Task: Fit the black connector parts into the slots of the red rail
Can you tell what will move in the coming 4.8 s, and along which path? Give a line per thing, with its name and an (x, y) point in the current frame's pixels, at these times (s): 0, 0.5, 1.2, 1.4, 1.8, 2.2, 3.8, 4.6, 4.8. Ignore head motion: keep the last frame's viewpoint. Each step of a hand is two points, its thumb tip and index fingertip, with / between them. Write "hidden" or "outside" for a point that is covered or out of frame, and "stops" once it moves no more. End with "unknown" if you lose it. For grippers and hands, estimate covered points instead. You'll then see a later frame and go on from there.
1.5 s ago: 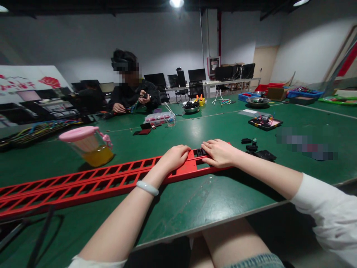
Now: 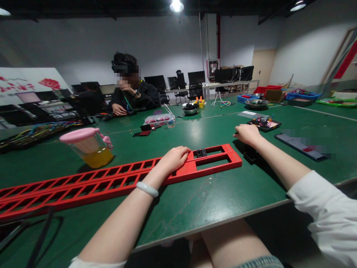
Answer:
black connector part: (237, 134) (213, 138) (209, 148) (209, 150) stops
right hand: (234, 136)/(238, 134) (214, 144)/(209, 135) (210, 153)/(205, 144) (210, 154)/(205, 146) (210, 155)/(204, 148) (209, 155)/(204, 148) (208, 154)/(204, 151) (243, 148)/(249, 143) (245, 149)/(248, 144)

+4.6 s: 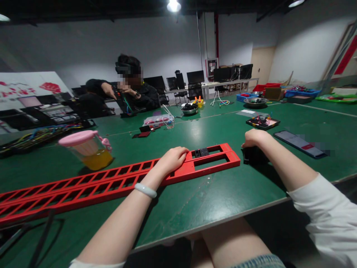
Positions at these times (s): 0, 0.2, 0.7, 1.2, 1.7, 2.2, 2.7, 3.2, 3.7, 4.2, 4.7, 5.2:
black connector part: (247, 147) (247, 146) (230, 137) (210, 147) (210, 149) (210, 150) stops
right hand: (242, 147)/(248, 142) (243, 148)/(247, 143) (227, 142)/(228, 135) (213, 150)/(207, 143) (213, 153)/(206, 146) (213, 154)/(207, 147) (213, 154)/(207, 148) (213, 154)/(207, 148) (213, 154)/(207, 148) (214, 155)/(207, 150) (214, 153)/(208, 149) (244, 156)/(247, 150)

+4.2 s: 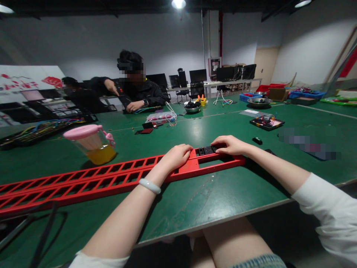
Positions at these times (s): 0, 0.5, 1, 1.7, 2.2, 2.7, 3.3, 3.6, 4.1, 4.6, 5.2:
black connector part: (257, 140) (257, 140) (257, 140) (257, 140) (257, 140) (257, 137) (230, 124) (221, 136) (218, 140) (218, 142) (218, 147)
right hand: (218, 152)/(211, 147) (219, 151)/(212, 146) (249, 154)/(251, 149) (250, 158)/(244, 149) (235, 142)/(232, 137) (255, 139)/(255, 135) (229, 125)/(230, 118) (217, 138)/(216, 136) (217, 143)/(212, 137) (218, 147)/(212, 137) (218, 151)/(213, 143)

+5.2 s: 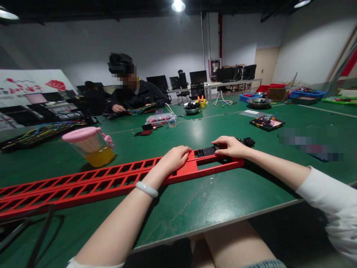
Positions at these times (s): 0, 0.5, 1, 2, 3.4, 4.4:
black connector part: hidden hidden hidden hidden (230, 128) (203, 162)
right hand: (217, 153)/(212, 145) (217, 153)/(211, 145) (217, 154)/(212, 146) (220, 147)/(212, 145) (230, 134)/(229, 123) (208, 170)/(202, 165)

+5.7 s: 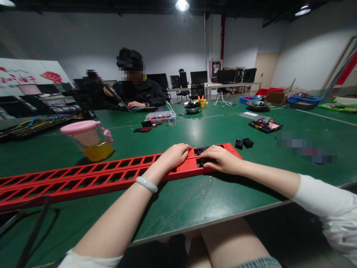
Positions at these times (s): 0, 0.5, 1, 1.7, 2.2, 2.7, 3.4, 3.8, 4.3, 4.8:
black connector part: (238, 144) (238, 144) (238, 144) (238, 144) (238, 141) (237, 139) (214, 156) (212, 159) (209, 160) (208, 160)
right hand: (206, 167)/(198, 160) (206, 168)/(199, 163) (211, 173)/(199, 165) (230, 133)/(237, 139) (238, 147)/(234, 137) (236, 143)/(234, 135) (219, 162)/(210, 152) (216, 165)/(207, 156) stops

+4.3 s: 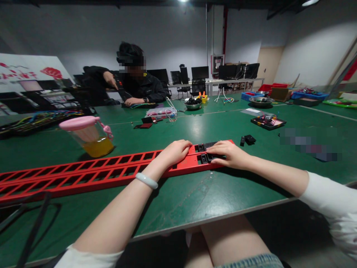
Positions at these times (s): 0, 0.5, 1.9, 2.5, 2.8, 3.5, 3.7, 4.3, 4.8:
black connector part: (242, 141) (242, 141) (242, 141) (242, 141) (242, 141) (242, 141) (242, 141) (242, 138) (233, 130)
left hand: (190, 147)/(194, 147) (190, 147)/(194, 147) (187, 142)/(189, 143) (184, 135)/(178, 141) (186, 137)/(179, 143) (176, 139)/(170, 143) (173, 138)/(168, 144) (179, 139)/(171, 146) (181, 139)/(172, 145)
right hand: (214, 163)/(205, 154) (215, 163)/(207, 153) (213, 164)/(205, 159) (212, 164)/(204, 159) (213, 163)/(204, 158) (213, 163)/(204, 159) (213, 164)/(205, 159) (240, 145)/(237, 136) (230, 136)/(229, 132)

